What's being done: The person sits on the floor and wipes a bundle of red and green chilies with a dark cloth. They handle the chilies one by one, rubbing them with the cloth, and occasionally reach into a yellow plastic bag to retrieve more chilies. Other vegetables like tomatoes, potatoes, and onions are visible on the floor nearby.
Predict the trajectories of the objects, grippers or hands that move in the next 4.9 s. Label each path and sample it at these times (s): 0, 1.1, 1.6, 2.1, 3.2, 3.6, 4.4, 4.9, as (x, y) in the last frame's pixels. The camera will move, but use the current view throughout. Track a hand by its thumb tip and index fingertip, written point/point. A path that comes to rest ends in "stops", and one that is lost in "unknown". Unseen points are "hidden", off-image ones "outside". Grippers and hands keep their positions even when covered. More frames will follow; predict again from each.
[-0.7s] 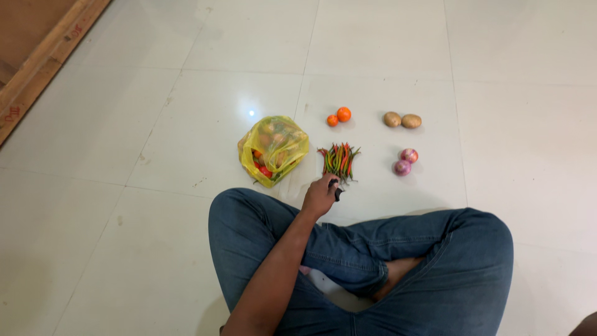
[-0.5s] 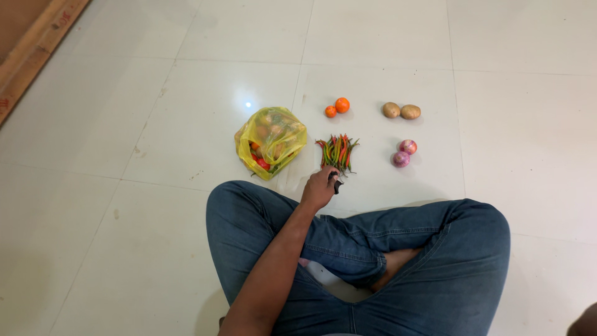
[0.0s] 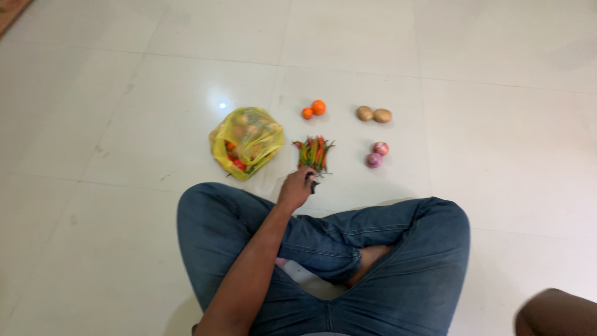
black cloth: (312, 183) (301, 165) (329, 151) (324, 153) (323, 145) (322, 143) (316, 146) (330, 140)
left hand: (314, 176)/(314, 172) (312, 163)/(299, 159) (334, 148)/(332, 152) (326, 155)/(324, 148) (306, 137)/(307, 136) (306, 132)/(307, 134) (310, 136)/(309, 122) (305, 128)/(307, 130)
right hand: (475, 171)/(469, 159) (316, 187)/(312, 185) (320, 158)/(324, 133) (331, 146)/(331, 144) (329, 145)/(329, 137) (329, 147)/(329, 144) (328, 158)/(331, 156) (342, 130)/(339, 129)

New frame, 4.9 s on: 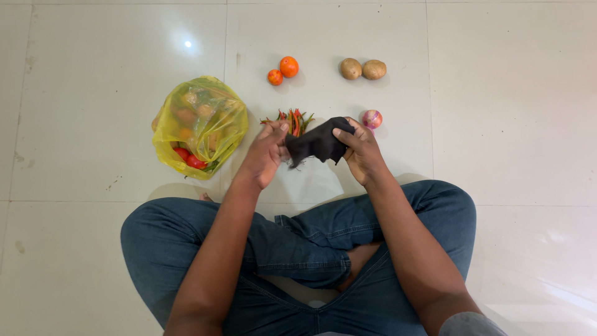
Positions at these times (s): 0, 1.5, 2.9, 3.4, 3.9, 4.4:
left hand: (282, 126)/(286, 122) (307, 155)/(299, 113) (297, 134)/(298, 132) (290, 128)/(288, 121) (306, 141)/(297, 133) (293, 142)/(291, 137)
right hand: (336, 128)/(332, 123) (321, 135)/(319, 125) (316, 140)/(316, 137) (293, 167)/(301, 126) (323, 139)/(313, 132) (325, 132)/(321, 127)

